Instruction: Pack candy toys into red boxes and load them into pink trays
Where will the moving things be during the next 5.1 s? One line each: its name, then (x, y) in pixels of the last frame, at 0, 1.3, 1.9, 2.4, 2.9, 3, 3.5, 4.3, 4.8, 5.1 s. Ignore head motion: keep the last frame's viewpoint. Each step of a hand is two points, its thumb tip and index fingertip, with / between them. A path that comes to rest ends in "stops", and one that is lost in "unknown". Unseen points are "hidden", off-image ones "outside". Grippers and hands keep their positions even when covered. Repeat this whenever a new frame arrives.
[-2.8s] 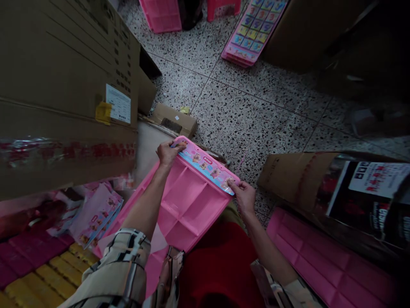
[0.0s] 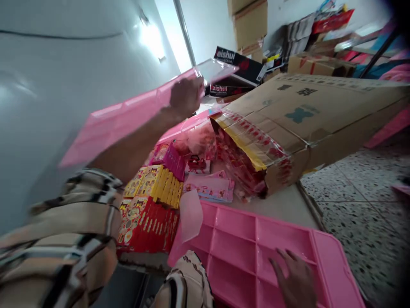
pink compartment tray: (144, 115) (172, 142) stops
cartoon sticker strip: (215, 70) (211, 123) stops
cartoon sticker strip: hidden (206, 191) (197, 181) (210, 187) (300, 267) (289, 265) (338, 303) (356, 296) (348, 293) (346, 292)
white sticker backing sheet: (206, 184) (207, 188) (207, 175) (216, 185) (191, 185) (200, 181) stops
left hand: (203, 100)/(201, 96) (193, 178)/(190, 177) (193, 174)/(194, 176) (201, 179)/(202, 180) (231, 201)/(228, 182) (252, 235)/(254, 211) outside (347, 250)/(338, 241) (339, 247)/(330, 239) (338, 246)/(328, 239)
right hand: (274, 263)/(273, 250) (221, 197)/(221, 190) (190, 181)/(197, 181) (215, 191)/(218, 193) (324, 277)/(326, 274) (306, 267)/(308, 266) outside/(334, 299) outside outside outside

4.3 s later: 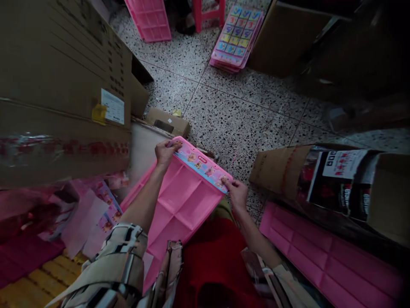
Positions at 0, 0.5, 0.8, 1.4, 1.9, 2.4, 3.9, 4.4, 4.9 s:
pink compartment tray: (170, 205) (170, 205) (170, 205) (178, 203) (167, 213) (165, 215) (154, 217) outside hidden
cartoon sticker strip: (201, 164) (201, 165) (201, 165) (203, 166) (200, 168) (191, 163) (175, 181) outside hidden
left hand: (181, 145)/(178, 143) (182, 145)/(178, 145) (182, 145)/(178, 146) (182, 137)/(183, 137) (164, 149)/(168, 151) (166, 166)/(167, 166) (184, 223)/(182, 203) unknown
right hand: (222, 179)/(224, 184) (222, 177)/(223, 182) (221, 177)/(223, 182) (227, 182)/(228, 184) (214, 186)/(220, 170) (213, 184)/(214, 174) (209, 177)/(215, 170) unknown

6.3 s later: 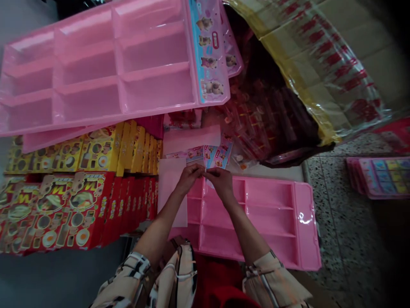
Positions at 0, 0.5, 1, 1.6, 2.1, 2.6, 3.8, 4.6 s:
pink compartment tray: (247, 218) (247, 218) (247, 218) (247, 218) (247, 218) (247, 218) (247, 218) (242, 206)
cartoon sticker strip: (206, 160) (251, 195) (340, 267) (343, 240) (317, 225) (300, 219) (298, 219) (302, 223)
left hand: (206, 170)/(204, 173) (179, 141)/(178, 141) (337, 274)/(364, 268) outside (338, 201)/(328, 194) (308, 191)/(298, 183) (305, 190)/(301, 184) (312, 191)/(317, 193)

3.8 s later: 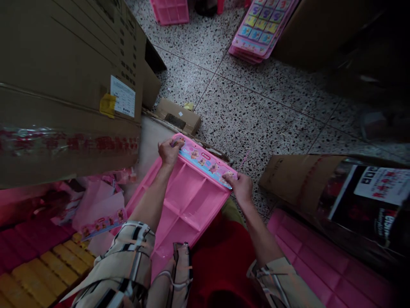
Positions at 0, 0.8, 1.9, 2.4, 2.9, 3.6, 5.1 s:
pink compartment tray: (177, 204) (167, 205) (148, 238) outside hidden outside outside
cartoon sticker strip: (205, 163) (205, 164) (178, 192) outside hidden outside outside
cartoon sticker strip: (102, 224) (102, 224) (102, 224) (102, 224) (102, 224) (103, 218) (37, 242)
white sticker backing sheet: (102, 211) (102, 211) (102, 211) (102, 211) (102, 211) (111, 213) (126, 225)
left hand: (182, 143)/(175, 143) (179, 143)/(185, 137) (193, 235)/(203, 226) unknown
right hand: (223, 174)/(229, 182) (226, 182)/(231, 170) unknown

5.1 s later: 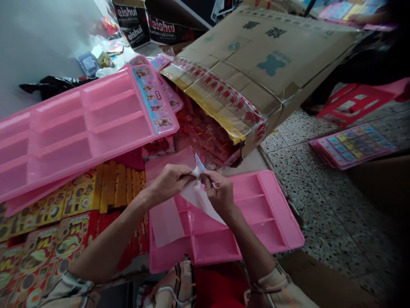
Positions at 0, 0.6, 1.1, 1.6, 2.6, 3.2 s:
cartoon sticker strip: (200, 169) (306, 231) (305, 257) (285, 208) (277, 205) (273, 203)
white sticker backing sheet: (202, 198) (161, 186) (169, 167) stops
left hand: (194, 176)/(194, 183) (216, 181)/(207, 185) (287, 206)/(284, 203) (284, 180)/(275, 176) unknown
right hand: (202, 175)/(197, 175) (358, 259)/(340, 248) outside (316, 237)/(317, 240) unknown

